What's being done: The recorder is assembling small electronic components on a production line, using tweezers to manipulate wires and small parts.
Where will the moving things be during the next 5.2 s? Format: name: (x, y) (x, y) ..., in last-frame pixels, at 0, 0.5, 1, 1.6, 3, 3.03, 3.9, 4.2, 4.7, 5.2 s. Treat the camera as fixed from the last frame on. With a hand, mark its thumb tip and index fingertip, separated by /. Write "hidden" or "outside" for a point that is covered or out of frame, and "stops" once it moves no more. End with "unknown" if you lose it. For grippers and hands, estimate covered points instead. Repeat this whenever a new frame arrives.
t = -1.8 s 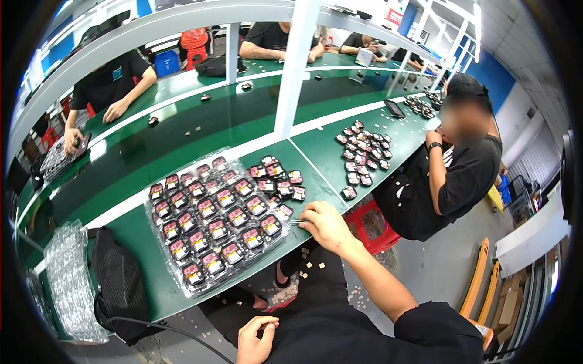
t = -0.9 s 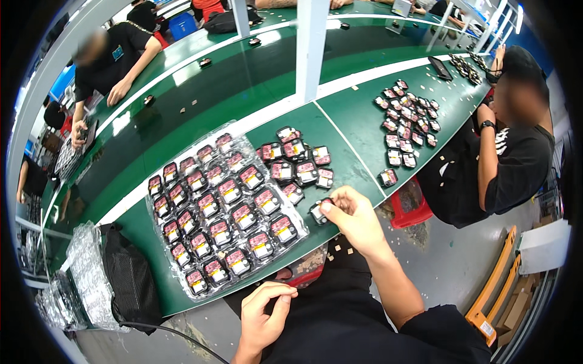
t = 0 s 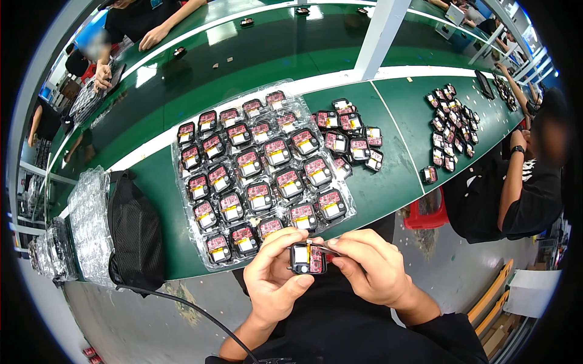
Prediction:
metal tweezers: (324, 249) (319, 249) (320, 247) (321, 247) (318, 248) (319, 248) (317, 248) (326, 270) (270, 127) (353, 112)
black watch case with red circuit board: (308, 258) (311, 264) (311, 263) (311, 263) (309, 261) (310, 262) (306, 263) (312, 275) (285, 193) (263, 125)
left hand: (313, 281)/(297, 233) (320, 283)/(301, 239) (320, 280)/(302, 238) (320, 279)/(304, 238) (317, 277)/(301, 236) (317, 277)/(301, 236) (315, 276)/(298, 238) (320, 275)/(305, 257) (315, 284)/(290, 267) (302, 283)/(283, 263)
right hand: (335, 258)/(329, 240) (335, 259)/(329, 245) (340, 254)/(331, 244) (341, 255)/(332, 245) (338, 257)/(330, 244) (338, 257)/(331, 243) (334, 254)/(325, 242) (305, 290)/(310, 259) (274, 129)/(274, 121) (339, 123)/(350, 109)

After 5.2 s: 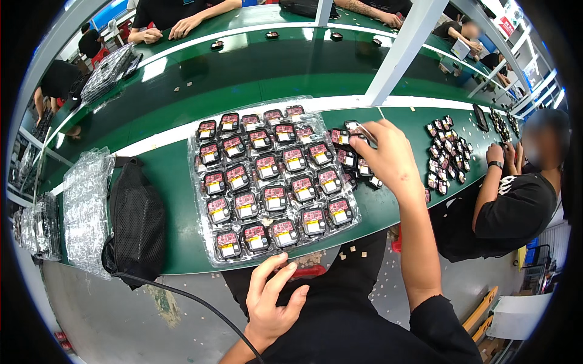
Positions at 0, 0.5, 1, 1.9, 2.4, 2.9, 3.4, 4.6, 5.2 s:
metal tweezers: (366, 133) (385, 172) (352, 267) (315, 258) (316, 258) (316, 258) (320, 257) (348, 163) (375, 139)
black watch case with red circuit board: (364, 167) (377, 170) (319, 271) (301, 267) (300, 265) (300, 266) (303, 267) (327, 150) (313, 128)
left hand: (307, 284)/(293, 263) (316, 282)/(306, 261) (326, 282)/(324, 275) (303, 288)/(281, 244) (299, 285)/(281, 245) (303, 284)/(285, 247) (309, 285)/(288, 246) (315, 277)/(282, 256) (308, 278)/(286, 255)
right hand: (353, 141)/(363, 130) (372, 178)/(383, 155) (326, 287)/(314, 256) (334, 265)/(333, 254) (330, 264)/(332, 254) (327, 263)/(330, 254) (331, 261)/(332, 253) (341, 161)/(337, 148) (371, 145)/(369, 136)

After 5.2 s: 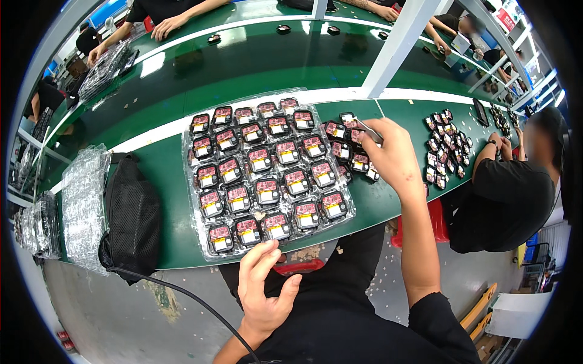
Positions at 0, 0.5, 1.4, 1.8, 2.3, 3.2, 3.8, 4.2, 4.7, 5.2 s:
metal tweezers: (369, 131) (368, 162) (334, 259) (309, 255) (304, 252) (309, 253) (309, 254) (309, 254) (309, 254) (323, 270)
black watch case with red circuit board: (360, 162) (359, 164) (315, 272) (288, 260) (294, 263) (292, 262) (290, 261) (293, 261) (295, 261) (301, 270)
left hand: (300, 273)/(277, 250) (303, 275)/(280, 252) (322, 274)/(309, 262) (301, 283)/(270, 242) (302, 285)/(278, 245) (298, 282)/(283, 239) (296, 281)/(281, 238) (298, 280)/(284, 239) (300, 282)/(285, 240) (311, 279)/(291, 260)
right hand: (364, 137)/(363, 128) (359, 177)/(372, 157) (311, 293)/(308, 256) (314, 264)/(316, 243) (315, 260)/(318, 249) (320, 257)/(323, 250) (319, 258)/(322, 250) (319, 257)/(321, 250) (316, 259)/(319, 252) (303, 282)/(302, 256)

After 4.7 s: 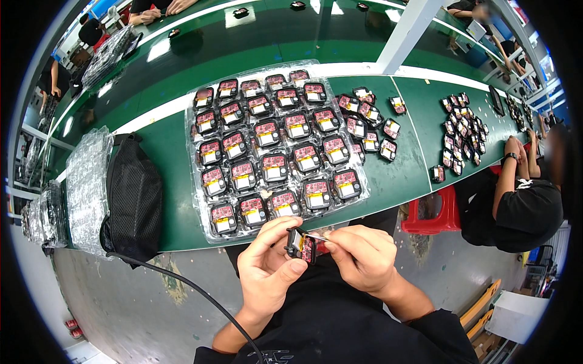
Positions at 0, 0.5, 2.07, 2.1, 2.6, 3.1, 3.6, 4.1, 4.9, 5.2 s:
metal tweezers: (318, 237) (333, 255) (402, 104) (402, 103) (376, 200) (352, 218) (349, 219) (345, 230) (338, 228) (351, 226)
black watch case with red circuit board: (302, 246) (309, 256) (303, 69) stops
black watch case with red circuit board: (397, 106) (397, 106) (396, 103) (397, 102) (336, 204) (317, 238) (318, 233) (315, 235) (312, 226) (315, 237)
left hand: (307, 268)/(292, 221) (319, 265)/(297, 243) (299, 259)/(276, 234) (300, 260)/(278, 235) (320, 253)/(303, 217) (304, 243)/(303, 221) (305, 243)/(303, 226) (303, 237)/(302, 225) (301, 230)/(296, 220) (302, 236)/(294, 227)
right hand: (326, 243)/(329, 235) (310, 268)/(310, 239) (395, 108)/(406, 104) (395, 109)/(404, 105) (347, 208)/(346, 197) (322, 236)/(321, 238) (323, 227)/(318, 231) (322, 238)/(315, 223) (318, 231)/(314, 213) (317, 241)/(311, 222)

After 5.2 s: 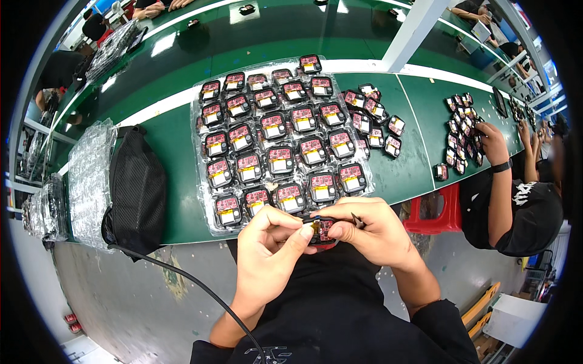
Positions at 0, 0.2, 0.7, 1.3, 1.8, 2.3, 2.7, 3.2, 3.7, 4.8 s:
metal tweezers: (356, 220) (359, 214) (358, 221) (361, 228) (357, 223) (332, 220) (313, 217) (309, 215) (311, 217) (317, 230)
black watch case with red circuit board: (320, 230) (320, 235) (319, 232) (321, 233) (317, 231) (307, 235) (292, 228) (295, 229) (298, 229) (290, 222)
left hand: (307, 229)/(300, 221) (308, 230)/(301, 220) (309, 231)/(302, 217) (304, 236)/(295, 222) (309, 234)/(297, 213) (331, 262)/(302, 209) (292, 251)/(279, 200) (299, 248)/(286, 201) (303, 247)/(292, 203) (309, 235)/(276, 205)
right hand: (323, 235)/(316, 215) (331, 224)/(311, 220) (326, 227)/(316, 217) (327, 235)/(318, 217) (324, 233)/(315, 219) (330, 231)/(323, 210) (328, 228)/(325, 207) (331, 229)/(328, 210) (329, 227)/(328, 214) (306, 232)/(303, 211)

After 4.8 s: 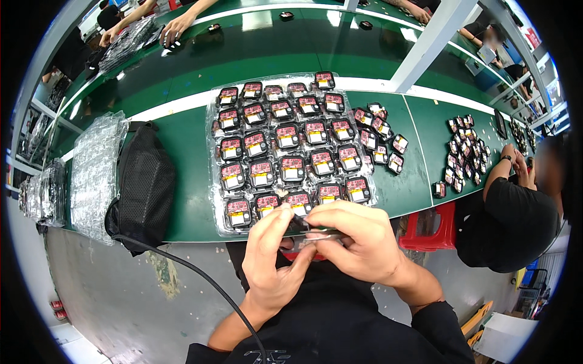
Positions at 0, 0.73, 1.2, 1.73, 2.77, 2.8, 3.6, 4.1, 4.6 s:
metal tweezers: (323, 235) (300, 91) (407, 153) (402, 168) (352, 258) (356, 254) (347, 231) (343, 237) (321, 234)
black watch case with red circuit board: (300, 226) (298, 83) (303, 82) stops
black watch case with red circuit board: (395, 163) (395, 163) (395, 163) (400, 168) (350, 242) (351, 242) (329, 247) (312, 241) (315, 240)
left hand: (314, 240)/(288, 209) (312, 254)/(288, 227) (311, 253)/(297, 232) (323, 254)/(314, 234) (326, 253)/(321, 223) (324, 255)/(319, 222) (331, 263)/(303, 221) (312, 268)/(298, 211) (314, 261)/(287, 204)
right hand: (313, 237)/(312, 217) (321, 90)/(306, 84) (394, 163)/(408, 146) (391, 181)/(402, 164) (326, 265)/(346, 228) (325, 265)/(347, 227) (327, 244)/(325, 239) (336, 246)/(338, 213) (342, 245)/(341, 235)

